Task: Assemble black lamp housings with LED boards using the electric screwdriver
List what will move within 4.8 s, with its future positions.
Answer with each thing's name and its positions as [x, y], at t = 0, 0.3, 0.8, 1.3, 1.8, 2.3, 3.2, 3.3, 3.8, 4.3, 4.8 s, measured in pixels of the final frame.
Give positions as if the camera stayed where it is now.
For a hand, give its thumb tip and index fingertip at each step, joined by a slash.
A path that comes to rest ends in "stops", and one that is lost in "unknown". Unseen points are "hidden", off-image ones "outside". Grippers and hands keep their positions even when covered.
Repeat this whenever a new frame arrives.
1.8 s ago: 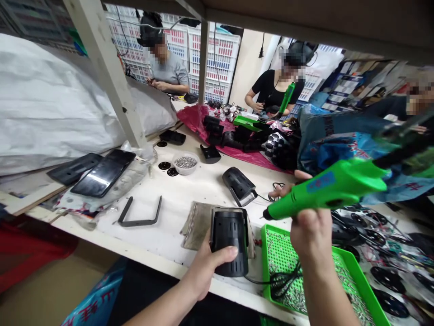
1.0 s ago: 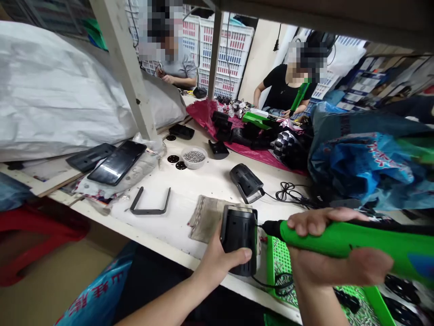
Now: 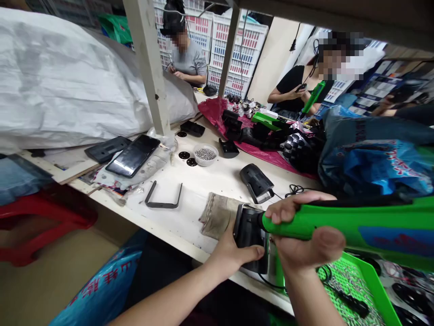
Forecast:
black lamp housing with bracket and cord: [251, 237] [250, 235] [250, 235] [252, 238] [244, 226] [244, 229] [249, 231] [249, 232] [260, 242] [246, 236] [249, 226]
left hand: [264, 251]/[252, 224] [258, 241]/[249, 223] [260, 245]/[249, 226] [263, 249]/[251, 226] [250, 231]/[240, 215] [253, 234]/[241, 217] [256, 237]/[248, 221] [257, 237]/[248, 221] [270, 247]/[259, 229] [234, 223]/[245, 223] [243, 210]/[249, 217]
right hand: [339, 238]/[308, 202] outside/[401, 222] [374, 237]/[341, 214] [391, 260]/[351, 224] outside/[388, 243] [372, 283]/[333, 242] [353, 299]/[313, 247] [356, 302]/[313, 249] unknown

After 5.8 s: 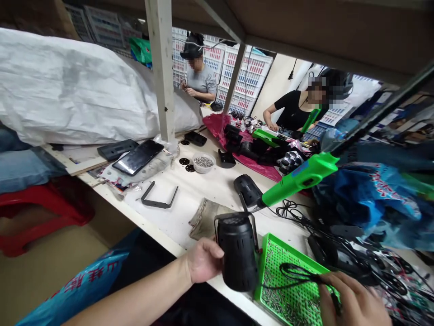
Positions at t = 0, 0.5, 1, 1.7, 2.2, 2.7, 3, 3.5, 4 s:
black lamp housing with bracket and cord: [237, 251] [228, 262] [170, 254] [189, 276] [147, 269] [144, 268] [145, 268] [183, 278] [185, 280]
left hand: [221, 257]/[237, 244] [202, 264]/[236, 251] [108, 261]/[162, 225] [143, 325]/[156, 251] [123, 247]/[156, 238] [125, 255]/[148, 237] [117, 244]/[153, 235] [154, 312]/[162, 243] [159, 307]/[167, 246]

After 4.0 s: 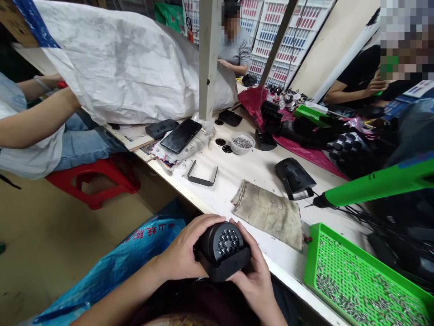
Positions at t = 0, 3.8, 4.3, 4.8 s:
black lamp housing with bracket and cord: [224, 250] [422, 257] [422, 257] outside
black lamp housing with bracket and cord: [294, 177] [334, 136] [304, 165] [305, 164]
left hand: [220, 270]/[225, 220] [331, 135]/[335, 132] [321, 160]/[320, 169] unknown

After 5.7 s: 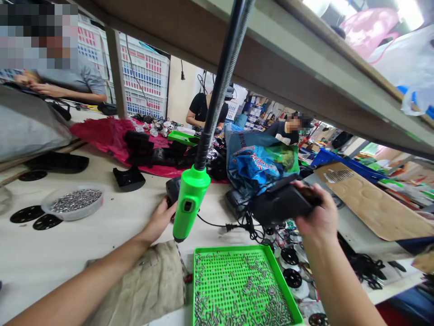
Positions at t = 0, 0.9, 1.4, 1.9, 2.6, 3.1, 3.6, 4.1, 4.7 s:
green electric screwdriver: [190, 203] [190, 203] [190, 203] [190, 203] [180, 207] [189, 205] stops
black lamp housing with bracket and cord: [174, 193] [174, 196] [119, 132] [119, 182] [119, 275] [117, 277] [123, 275] [119, 293] [146, 300]
left hand: [183, 201]/[180, 197] [172, 184]/[178, 188] [109, 129]/[142, 130] unknown

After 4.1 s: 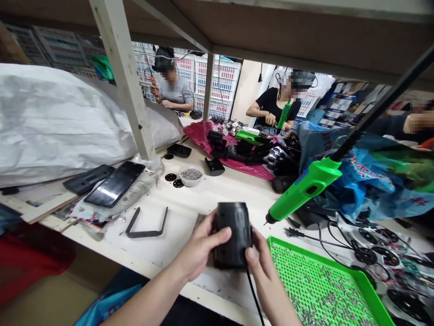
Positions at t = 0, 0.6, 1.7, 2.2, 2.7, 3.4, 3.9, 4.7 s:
green electric screwdriver: [303, 190] [303, 190] [303, 190] [303, 190] [290, 174] [309, 198] [320, 212] [325, 221]
black lamp housing with bracket and cord: [233, 235] [245, 249] [250, 281] [244, 247] [229, 245] stops
left hand: [232, 227]/[230, 208] [234, 277]/[230, 225] [225, 290]/[254, 248] [245, 266]/[236, 223] [232, 250]/[231, 233] [233, 245]/[229, 229] [236, 243]/[227, 224] [232, 243]/[222, 222]
right hand: [247, 246]/[252, 225] [238, 251]/[267, 224] [245, 319]/[254, 247] [239, 275]/[267, 237] [304, 176]/[284, 169] [288, 215]/[289, 194] [319, 228]/[298, 209] [332, 236]/[302, 207]

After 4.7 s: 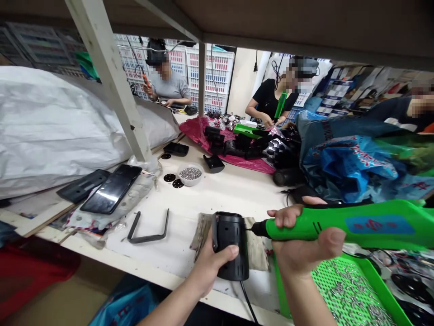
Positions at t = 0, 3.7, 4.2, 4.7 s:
green electric screwdriver: [342, 225] [333, 266] [353, 279] [362, 255]
black lamp housing with bracket and cord: [231, 245] [228, 239] [232, 241] [216, 233]
left hand: [237, 243]/[225, 221] [231, 234]/[225, 221] [235, 236]/[229, 223] [216, 228]/[216, 220]
right hand: [346, 235]/[309, 204] [385, 307]/[327, 233] [399, 312]/[346, 241] [407, 270]/[356, 219]

